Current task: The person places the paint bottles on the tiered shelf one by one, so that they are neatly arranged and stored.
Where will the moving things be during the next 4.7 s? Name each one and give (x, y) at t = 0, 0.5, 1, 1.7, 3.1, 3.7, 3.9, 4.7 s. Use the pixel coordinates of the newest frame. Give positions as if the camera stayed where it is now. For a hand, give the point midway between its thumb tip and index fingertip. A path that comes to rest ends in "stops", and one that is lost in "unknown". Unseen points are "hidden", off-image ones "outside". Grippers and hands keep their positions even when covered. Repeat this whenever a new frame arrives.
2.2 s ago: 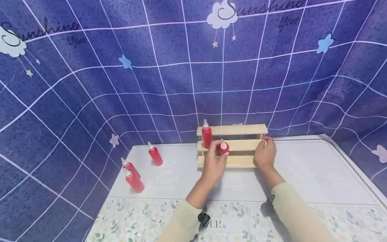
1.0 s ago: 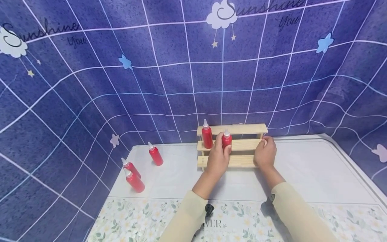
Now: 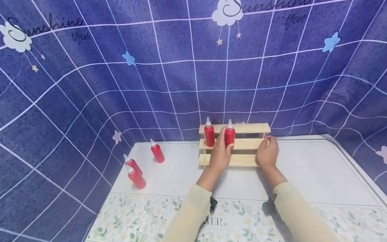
left hand: (226, 136) (226, 138) (227, 139) (226, 139) (225, 144) (225, 147) (226, 149) (225, 156)

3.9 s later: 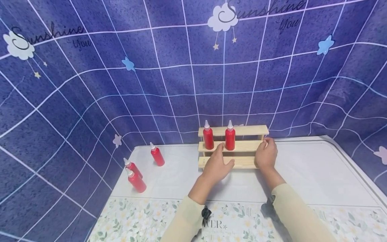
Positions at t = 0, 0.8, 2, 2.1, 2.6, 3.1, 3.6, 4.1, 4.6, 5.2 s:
left hand: (225, 151) (224, 158) (215, 161) (214, 161) (209, 162) (202, 163) (195, 165) (189, 167) (179, 168) (164, 168)

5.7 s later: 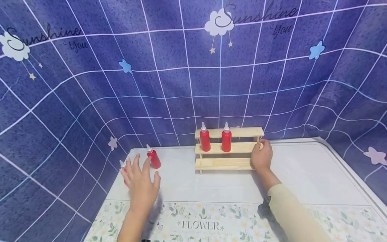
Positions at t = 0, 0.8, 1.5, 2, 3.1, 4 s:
left hand: (149, 165) (134, 168) (123, 170) (124, 176) (126, 180) (133, 177)

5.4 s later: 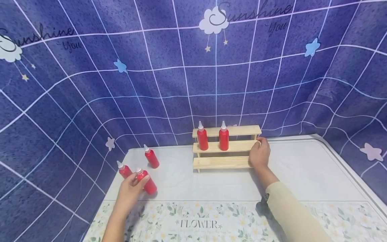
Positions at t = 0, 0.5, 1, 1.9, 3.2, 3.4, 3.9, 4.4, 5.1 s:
red paint bottle with white nozzle: (146, 182) (152, 181) (156, 179) (162, 178) (169, 178) (173, 178) (182, 177) (186, 173) (193, 173)
left hand: (141, 173) (150, 172) (155, 172) (159, 169) (168, 168) (171, 167) (180, 166) (185, 164) (192, 164)

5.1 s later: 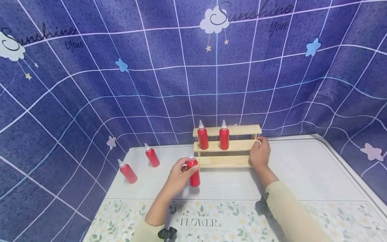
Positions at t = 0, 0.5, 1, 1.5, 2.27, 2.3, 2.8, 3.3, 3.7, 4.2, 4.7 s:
red paint bottle with white nozzle: (193, 172) (197, 172) (203, 170) (206, 167) (212, 163) (212, 163) (217, 160) (222, 159) (224, 157) (229, 156) (232, 150)
left hand: (193, 163) (196, 163) (202, 161) (207, 160) (211, 159) (211, 158) (215, 156) (220, 155) (223, 155) (226, 152) (230, 148)

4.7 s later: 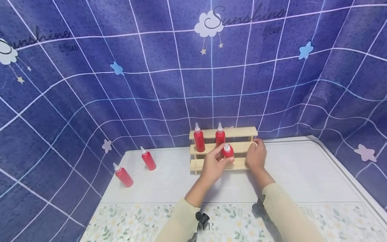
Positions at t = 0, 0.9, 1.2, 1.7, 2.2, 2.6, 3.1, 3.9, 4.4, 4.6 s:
red paint bottle with white nozzle: (229, 153) (236, 145) (238, 146) (240, 145) (239, 140) (242, 139) stops
left hand: (226, 150) (235, 144) (237, 144) (240, 143) (238, 138) stops

